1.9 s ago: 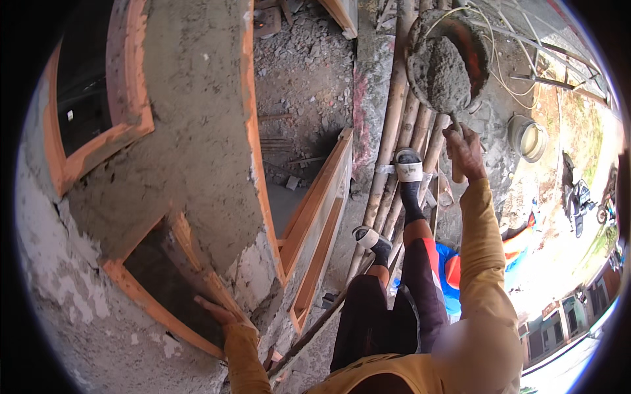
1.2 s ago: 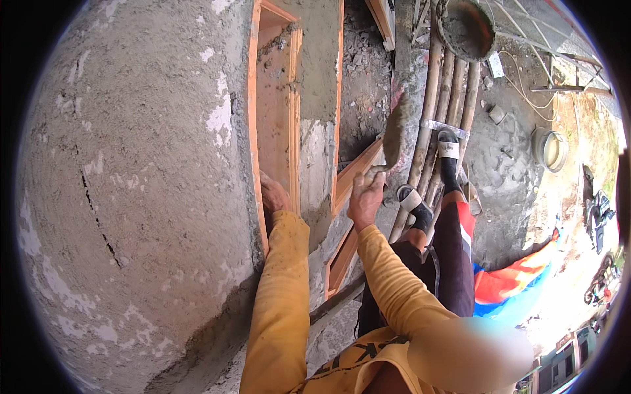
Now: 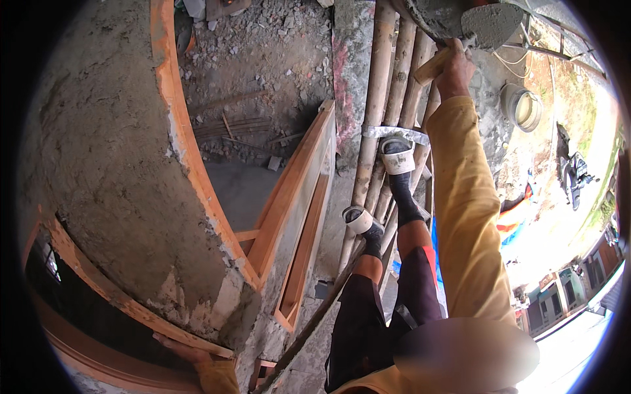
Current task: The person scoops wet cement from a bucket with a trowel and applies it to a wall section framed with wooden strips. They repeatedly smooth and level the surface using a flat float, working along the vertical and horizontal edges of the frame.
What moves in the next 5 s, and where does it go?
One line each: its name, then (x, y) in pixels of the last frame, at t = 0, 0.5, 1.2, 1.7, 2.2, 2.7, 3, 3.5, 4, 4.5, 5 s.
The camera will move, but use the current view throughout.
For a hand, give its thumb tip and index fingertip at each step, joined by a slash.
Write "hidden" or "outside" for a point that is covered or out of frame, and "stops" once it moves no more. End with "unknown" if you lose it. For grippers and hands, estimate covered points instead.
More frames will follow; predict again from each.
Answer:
pointed steel trowel with wooden handle: (478, 33) (432, 150) (408, 148) (428, 192) (222, 293) (433, 143) (405, 129) (418, 168) (316, 277) (418, 172) (403, 143)
cement-crusted bucket with wire handle: (449, 12) (423, 128) stops
left hand: (171, 342)/(157, 329) (165, 323)/(147, 315) (177, 330)/(153, 324) (157, 319)/(154, 305) (177, 343)/(167, 324) (177, 338)/(166, 320) (204, 349)/(175, 337) (185, 350)/(166, 328) (165, 333)/(159, 311) (167, 339)/(162, 316) (181, 345)/(158, 334)
right hand: (433, 48)/(443, 39) (406, 176)/(406, 175) (408, 177)/(410, 176) (423, 228)/(419, 227) (248, 339)/(255, 331) (431, 178)/(440, 176) (423, 142)/(425, 140) (418, 205)/(418, 205) (298, 308)/(306, 301) (415, 211)/(424, 208) (415, 168)/(414, 164)

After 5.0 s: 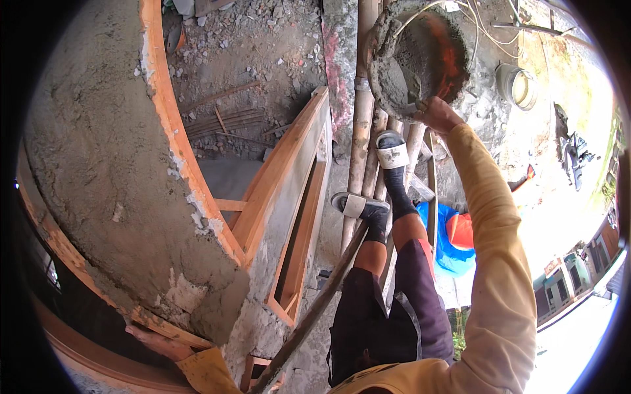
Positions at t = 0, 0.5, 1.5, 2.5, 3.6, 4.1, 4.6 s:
pointed steel trowel with wooden handle: (404, 91) (445, 132) (427, 133) (433, 143) (253, 252) (248, 329) (256, 220)
left hand: (147, 330)/(125, 317) (129, 322)/(129, 296) (150, 333)/(139, 312) (142, 316)/(137, 293) (159, 325)/(154, 302) (157, 338)/(153, 311) (141, 316)/(134, 295)
right hand: (420, 118)/(419, 115) (443, 181)/(438, 179) (432, 184)/(440, 177) (430, 200)/(425, 194) (256, 290)/(262, 285) (270, 358)/(274, 353) (264, 281)/(274, 269)

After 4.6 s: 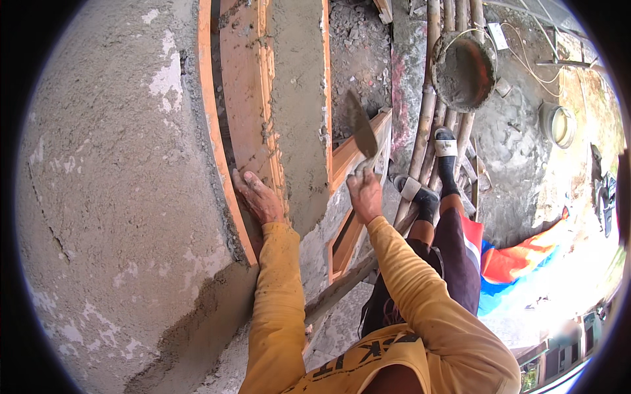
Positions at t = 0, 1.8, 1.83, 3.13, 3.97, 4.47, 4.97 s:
pointed steel trowel with wooden handle: (363, 134) (313, 133) (304, 153) (446, 67) (491, 33) (449, 48) (449, 26)
cement-crusted bucket with wire handle: (463, 72) (463, 72) (463, 72) (463, 72) (463, 70) (464, 92) (459, 77)
left hand: (245, 174)/(233, 173) (247, 175)/(236, 174) (246, 175)/(236, 174) (252, 173)/(242, 174) (254, 176)/(251, 182) (253, 175)/(241, 176) (234, 182)/(229, 187)
right hand: (355, 182)/(362, 179) (324, 184)/(330, 174) (312, 203)/(317, 194) (405, 110)/(414, 106) (497, 71)/(504, 76) (468, 78)/(468, 73) (466, 41)/(470, 43)

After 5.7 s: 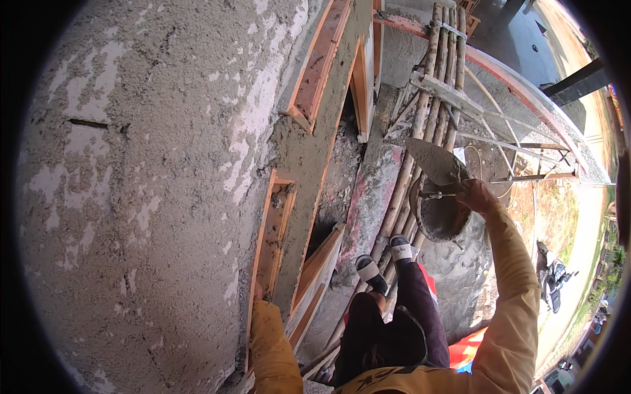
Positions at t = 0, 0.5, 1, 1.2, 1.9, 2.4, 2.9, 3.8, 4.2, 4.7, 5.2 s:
pointed steel trowel with wooden handle: (441, 167) (437, 135) (463, 133) (446, 145) (449, 150) stops
cement-crusted bucket with wire handle: (441, 208) (448, 140) (441, 143) stops
flat wooden plastering float: (449, 96) (449, 96) (449, 96) (449, 96) (435, 77) (371, 18) (343, 78) (348, 80) (348, 86) (334, 108) (328, 133)
left hand: (234, 277)/(227, 276) (234, 263)/(226, 267) (230, 242)/(221, 250) (225, 239)/(215, 248) (208, 273)/(202, 283) (209, 287)/(201, 295) (215, 280)/(207, 288) (219, 272)/(222, 275) (220, 275)/(220, 273) (224, 271)/(219, 279) (225, 269)/(227, 274)
right hand: (458, 194)/(461, 192) (449, 159)/(452, 158) (476, 143)/(481, 143) (458, 140)/(462, 139) (453, 91)/(455, 83) (380, 8)/(382, 2) (348, 90)/(353, 78) (344, 85)/(356, 74) (343, 87)/(353, 80) (333, 121)/(340, 108) (325, 154)/(334, 135)

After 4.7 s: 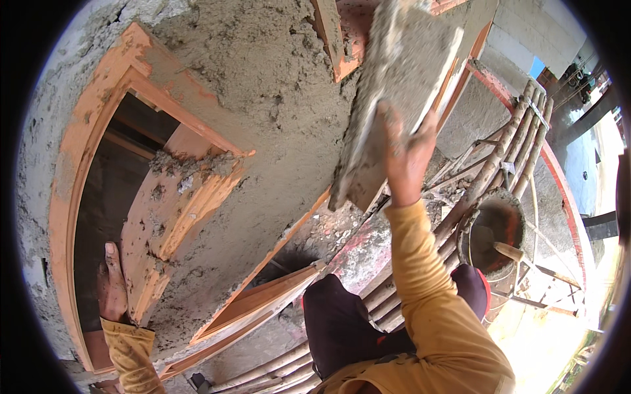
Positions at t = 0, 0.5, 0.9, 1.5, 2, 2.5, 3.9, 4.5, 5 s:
flat wooden plastering float: (396, 98) (367, 130) (352, 135) (325, 162) (412, 37) (342, 187) (239, 214) (215, 286) (167, 282)
left hand: (108, 243)/(115, 248) (108, 240)/(124, 249) (112, 238)/(123, 245) (117, 238)/(127, 235) (120, 238)/(128, 237) (119, 235)/(129, 238) (298, 280)/(254, 279) (253, 294)/(229, 305) (221, 313)/(198, 326)
right hand: (388, 109)/(407, 101) (349, 152)/(378, 136) (341, 161)/(363, 147) (311, 223)/(338, 197) (405, 36)/(428, 37) (336, 218)/(358, 200) (279, 282)/(282, 238) (144, 206)/(154, 153) (174, 232)/(151, 180)

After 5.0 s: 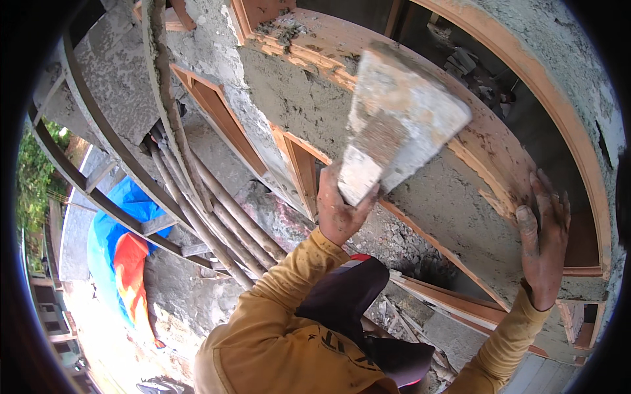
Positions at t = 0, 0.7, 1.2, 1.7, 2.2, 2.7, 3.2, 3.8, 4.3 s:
flat wooden plastering float: (396, 123) (320, 95) (255, 148) (344, 139) (277, 108) (414, 169) (387, 179) (449, 236) (526, 327)
left hand: (371, 192)/(347, 162) (315, 156)/(285, 132) (258, 154)/(246, 156) (334, 170)/(306, 155) (285, 120)/(256, 111) (389, 212)/(363, 186) (389, 219)/(367, 193) (449, 278)/(439, 239) (532, 220)/(540, 165)
right hand: (519, 210)/(541, 180) (511, 209)/(536, 177) (515, 210)/(539, 177) (513, 211)/(539, 179) (516, 209)/(542, 177) (508, 212)/(533, 179) (406, 263)/(428, 239) (440, 274)/(458, 261) (514, 327)/(518, 327)

